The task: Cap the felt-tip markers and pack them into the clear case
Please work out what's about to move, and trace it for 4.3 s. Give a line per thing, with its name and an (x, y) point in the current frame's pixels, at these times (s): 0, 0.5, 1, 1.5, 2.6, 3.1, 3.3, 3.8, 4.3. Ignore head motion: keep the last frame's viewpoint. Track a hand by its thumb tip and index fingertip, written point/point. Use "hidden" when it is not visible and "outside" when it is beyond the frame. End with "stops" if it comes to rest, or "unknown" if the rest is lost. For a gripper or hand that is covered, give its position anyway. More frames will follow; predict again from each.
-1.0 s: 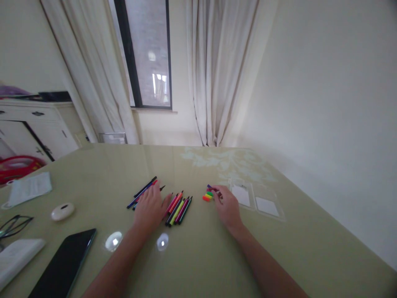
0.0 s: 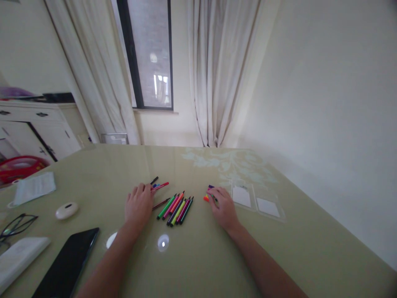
red marker: (158, 188) (193, 207) (173, 206) (152, 205) stops
light blue marker: (151, 195) (151, 195) (152, 193) (152, 192) (185, 207) (154, 200) stops
dark blue marker: (141, 198) (141, 198) (141, 198) (141, 198) (141, 198) (148, 187) (149, 191) (190, 203) (164, 189)
dark blue cap: hidden hidden hidden hidden hidden hidden hidden (201, 205) (213, 191)
light blue cap: (157, 187) (157, 187) (157, 187) (157, 187) (200, 205) (210, 196) (210, 198) (210, 201) (209, 204)
left hand: (153, 190)/(151, 191) (190, 209)/(189, 210) (161, 192)/(156, 188) (147, 195)/(143, 196) (185, 205)/(180, 205) (146, 191)/(145, 194) (144, 194)/(142, 197) (188, 208)/(195, 203) (173, 194)/(168, 188)
right hand: (209, 195)/(205, 194) (192, 208)/(190, 211) (217, 188)/(212, 186) (214, 191)/(209, 189) (200, 206)/(195, 201) (208, 197)/(204, 191) (209, 196)/(205, 191) (197, 207)/(195, 205) (211, 192)/(209, 190)

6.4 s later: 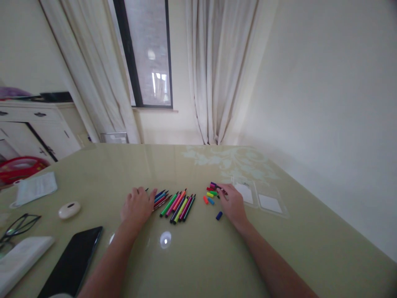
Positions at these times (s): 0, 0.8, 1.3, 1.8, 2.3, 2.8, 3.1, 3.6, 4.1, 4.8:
purple marker: hidden hidden hidden hidden hidden hidden hidden (148, 224) (172, 211) hidden
yellow marker: (181, 210) (181, 210) (183, 206) (176, 203) (169, 201) (169, 199) (168, 200) stops
light blue marker: (159, 197) (160, 197) hidden hidden hidden hidden hidden (161, 189) stops
left hand: (156, 190)/(149, 192) (160, 206)/(157, 198) (187, 201)/(169, 190) (170, 202)/(165, 196) (176, 205)/(160, 196) (170, 202)/(165, 196) (172, 200)/(165, 195) (150, 226)/(142, 227) (167, 212)/(165, 215) (182, 198)/(172, 184)
right hand: (220, 188)/(216, 185) (214, 191)/(211, 188) (214, 191)/(210, 187) (212, 192)/(209, 188) (212, 192)/(209, 188) (212, 192)/(209, 188) (211, 193)/(208, 188) (211, 192)/(208, 188) (210, 192)/(207, 188) (200, 203)/(205, 185)

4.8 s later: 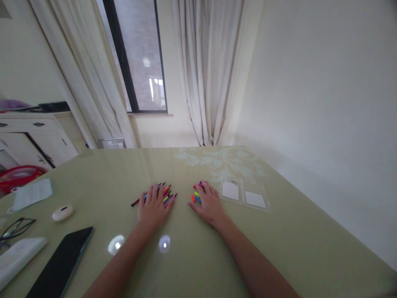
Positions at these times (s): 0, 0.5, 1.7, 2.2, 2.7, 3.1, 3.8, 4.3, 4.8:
yellow cap: (197, 194) hidden hidden hidden hidden hidden hidden hidden (188, 202)
orange cap: (193, 199) (195, 199) hidden (190, 205) hidden hidden hidden hidden (183, 206)
left hand: (173, 199)/(163, 186) (166, 196)/(156, 183) (182, 204)/(187, 192) (196, 216)/(190, 192) (206, 209)/(202, 189) (193, 197)/(197, 195) (194, 197)/(194, 187) (203, 199)/(201, 189) (170, 198)/(168, 198)
right hand: (189, 202)/(195, 185) (189, 200)/(195, 184) (190, 194)/(191, 195) (200, 182)/(197, 186) (203, 179)/(195, 182) (206, 178)/(201, 184) (216, 189)/(214, 183) (216, 190)/(216, 185) (190, 197)/(190, 192)

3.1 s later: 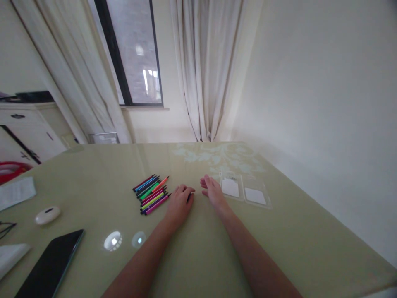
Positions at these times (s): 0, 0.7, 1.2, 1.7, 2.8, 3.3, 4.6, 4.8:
magenta marker: (158, 204) (158, 204) (158, 204) hidden (166, 190) (169, 188) (174, 191) (173, 191)
magenta cap: hidden hidden hidden hidden (190, 189) (195, 181) (191, 187) (189, 187)
left hand: (192, 194)/(196, 192) (193, 194)/(193, 184) (202, 195)/(200, 186) (167, 196)/(165, 196) (168, 190)/(171, 188) (171, 189)/(172, 184) (172, 195)/(168, 192) (171, 196)/(166, 192)
right hand: (205, 174)/(199, 181) (216, 186)/(213, 179) (215, 187)/(215, 181) (189, 194)/(188, 190) (190, 189)/(189, 190) (198, 182)/(198, 179) (194, 190)/(192, 187) (194, 191)/(192, 187)

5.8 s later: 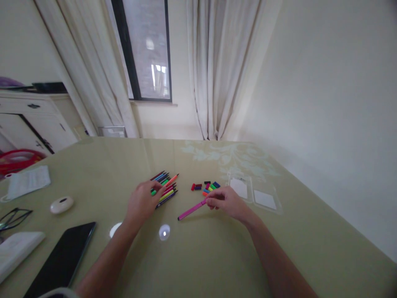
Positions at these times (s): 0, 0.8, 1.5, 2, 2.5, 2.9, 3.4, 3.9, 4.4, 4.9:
magenta marker: (193, 209) (193, 223) stops
purple marker: (167, 199) (177, 189) (180, 187) (184, 192) (184, 192) (184, 192) (186, 193) (189, 194) (193, 197) (193, 201)
magenta cap: (205, 201) (208, 217) stops
purple cap: hidden hidden (211, 185) (214, 185) (216, 185) (218, 181) (217, 185) (212, 189) (211, 196) (210, 195)
left hand: (164, 186)/(162, 190) (179, 192)/(177, 190) (178, 192)/(178, 185) (183, 197)/(182, 190) (183, 198)/(183, 191) (183, 198)/(183, 191) (183, 199)/(184, 191) (185, 201)/(186, 194) (188, 201)/(190, 194) (168, 182)/(174, 181)
right hand: (205, 201)/(205, 205) (200, 193)/(197, 190) (211, 188)/(211, 184) (215, 190)/(216, 183) (215, 190)/(221, 188) (218, 187)/(219, 176) (215, 191)/(218, 183) (211, 196)/(214, 187) (209, 202)/(213, 195) (206, 201)/(208, 196)

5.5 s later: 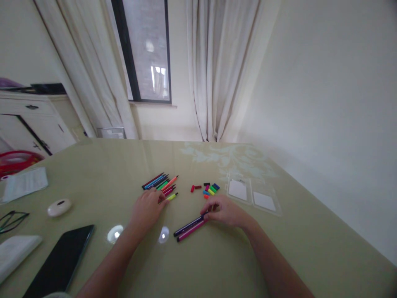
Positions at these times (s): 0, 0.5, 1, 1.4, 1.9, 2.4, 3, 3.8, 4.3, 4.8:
yellow marker: (169, 198) (178, 187) (181, 188) (184, 190) (183, 192) (184, 193) (192, 197) (185, 213) stops
yellow cap: (212, 192) (211, 192) (212, 183) (212, 186) (213, 188) (212, 190) (208, 196) (199, 207) stops
left hand: (166, 199)/(164, 202) (175, 190)/(176, 191) (174, 190)/(174, 184) (178, 193)/(176, 186) (176, 193)/(174, 189) (178, 194)/(176, 190) (184, 198)/(184, 196) (163, 189)/(165, 189) (159, 189)/(158, 193) (158, 190)/(158, 192)
right hand: (204, 214)/(201, 214) (213, 192)/(211, 194) (214, 188)/(216, 186) (215, 191)/(216, 185) (215, 193)/(217, 186) (214, 195)/(215, 188) (210, 199)/(211, 195) (199, 208)/(199, 207) (210, 192)/(206, 192) (206, 196)/(207, 197)

